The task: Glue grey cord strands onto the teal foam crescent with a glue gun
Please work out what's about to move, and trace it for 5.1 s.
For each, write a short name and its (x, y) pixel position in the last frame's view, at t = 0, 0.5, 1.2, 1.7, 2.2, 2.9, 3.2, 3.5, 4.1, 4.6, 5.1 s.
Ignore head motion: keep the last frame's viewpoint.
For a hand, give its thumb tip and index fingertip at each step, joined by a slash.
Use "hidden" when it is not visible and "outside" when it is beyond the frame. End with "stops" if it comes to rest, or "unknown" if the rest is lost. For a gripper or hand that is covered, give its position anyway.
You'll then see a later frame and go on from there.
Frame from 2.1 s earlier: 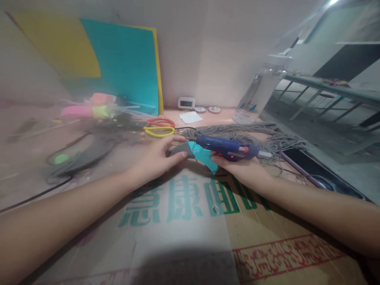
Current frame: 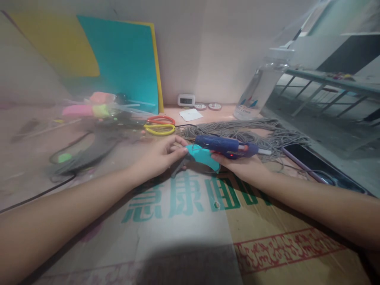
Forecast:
teal foam crescent partly wrapped in grey cord: (194, 153) (198, 157) (200, 164) (202, 161) (189, 143) (185, 136) (185, 138) (185, 138) (186, 138) (187, 140) (188, 142)
grey cord strand: (192, 150) (208, 181) (211, 182) (214, 178) (225, 154) stops
left hand: (190, 151)/(186, 148) (192, 156)/(183, 150) (194, 164)/(189, 159) (195, 164)/(192, 156) (183, 141)/(177, 148) (178, 138)/(174, 145) (179, 139)/(176, 144) (180, 139)/(177, 144) (181, 140)/(176, 145) stops
right hand: (212, 154)/(210, 149) (213, 152)/(208, 149) (212, 154)/(208, 153) (213, 150)/(212, 150) (215, 149)/(216, 148) (211, 157)/(218, 156) (210, 157)/(220, 157) (210, 158)/(222, 157) stops

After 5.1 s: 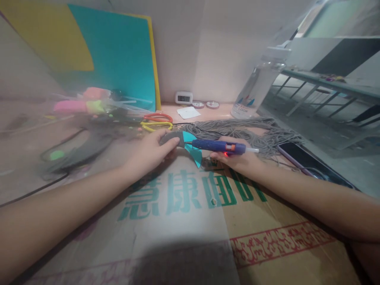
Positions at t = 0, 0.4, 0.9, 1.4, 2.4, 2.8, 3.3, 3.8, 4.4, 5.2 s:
blue glue gun: (221, 146) (221, 146) (222, 145) (223, 144) (221, 148) (221, 147) (242, 110) (211, 93) (201, 103) (204, 101)
teal foam crescent partly wrapped in grey cord: (185, 139) (186, 141) (187, 145) (188, 147) (186, 142) (186, 144) (188, 144) (188, 145) (187, 134) (166, 112)
grey cord strand: (222, 152) (222, 152) (222, 152) (222, 152) (222, 152) (222, 152) (222, 152) (222, 152) (222, 152) (195, 148)
left hand: (180, 139)/(176, 144) (180, 140)/(175, 146) (182, 141)/(174, 149) (182, 142)/(174, 151) (180, 139)/(176, 145) (181, 140)/(175, 147) (182, 142)/(177, 149) (182, 142)/(178, 149) (179, 136)/(175, 139) (163, 121)/(164, 125)
right hand: (208, 154)/(221, 154) (209, 154)/(221, 154) (209, 154)/(223, 154) (211, 151)/(222, 152) (208, 155)/(217, 155) (209, 154)/(218, 154) (231, 121)/(222, 130) (208, 105)/(207, 101) (203, 109)/(209, 107) (213, 161)/(220, 167)

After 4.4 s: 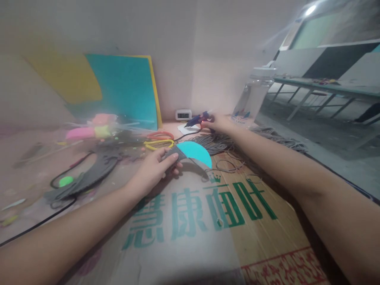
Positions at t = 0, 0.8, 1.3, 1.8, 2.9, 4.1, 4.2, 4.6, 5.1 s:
teal foam crescent partly wrapped in grey cord: (187, 152) (167, 133) (184, 145) (187, 154) (196, 179) (193, 162) (191, 164) stops
grey cord strand: (224, 166) (196, 165) (188, 168) (206, 174) (198, 165) (186, 153) (186, 155) (186, 162) (186, 162)
left hand: (180, 154)/(176, 157) (163, 141)/(165, 145) (177, 150)/(174, 153) (179, 156)/(172, 162) (191, 172)/(188, 177) (178, 151)/(179, 153) unknown
right hand: (202, 125)/(207, 122) (214, 177)/(223, 183) (192, 176)/(187, 154) (210, 173)/(212, 179) (199, 156)/(199, 158) (201, 159)/(199, 163) (200, 160)/(197, 164) (198, 163)/(197, 167) (199, 163)/(197, 167)

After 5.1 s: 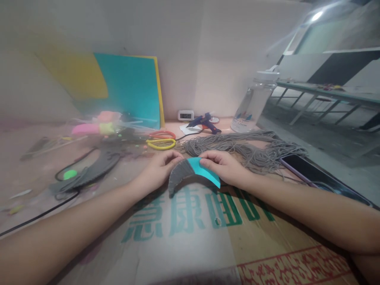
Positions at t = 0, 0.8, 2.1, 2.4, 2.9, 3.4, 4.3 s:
teal foam crescent partly wrapped in grey cord: (192, 165) (193, 165) (196, 169) (196, 171) (197, 168) (197, 178) (198, 183)
grey cord strand: (187, 161) (188, 160) (192, 165) (192, 166) (188, 156) (192, 162) (196, 171)
left hand: (183, 156)/(183, 162) (183, 152)/(189, 156) (191, 167)/(185, 173) (187, 161)/(180, 171) (185, 157)/(182, 159) (191, 169)/(186, 179) (194, 173)/(188, 182)
right hand: (199, 162)/(197, 166) (199, 161)/(196, 164) (198, 162)/(198, 165) (196, 166)/(195, 168) (197, 162)/(196, 164) (199, 162)/(190, 155) (198, 162)/(196, 163)

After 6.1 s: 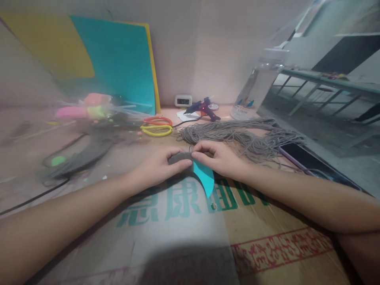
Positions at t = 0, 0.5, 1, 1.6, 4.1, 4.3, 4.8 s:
teal foam crescent partly wrapped in grey cord: (194, 165) (194, 165) (194, 156) (193, 154) stops
grey cord strand: (191, 150) (188, 153) (192, 150) hidden (219, 163) (213, 161) (197, 156)
left hand: (192, 162)/(186, 167) (194, 164)/(185, 168) (188, 153)/(182, 163) (188, 153)/(184, 158) (185, 152)/(180, 157) (186, 153)/(181, 158) (187, 153)/(184, 155)
right hand: (192, 155)/(193, 159) (193, 152)/(195, 162) (196, 148)/(200, 158) (192, 161)/(195, 164) unknown

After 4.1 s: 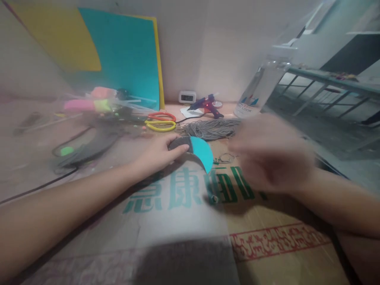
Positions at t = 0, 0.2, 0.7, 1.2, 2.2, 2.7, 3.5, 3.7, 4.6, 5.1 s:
grey cord strand: (221, 158) (215, 156) (200, 151) (186, 146) (187, 141) (187, 138) hidden hidden hidden (192, 140)
left hand: (189, 147)/(183, 152) (189, 148)/(184, 153) (190, 148)/(187, 150) (187, 145)/(181, 153) (185, 139)/(184, 151) (186, 141)/(182, 146) (188, 141)/(184, 150) (188, 146)/(185, 151) (187, 143)/(187, 143) (184, 138)/(180, 145)

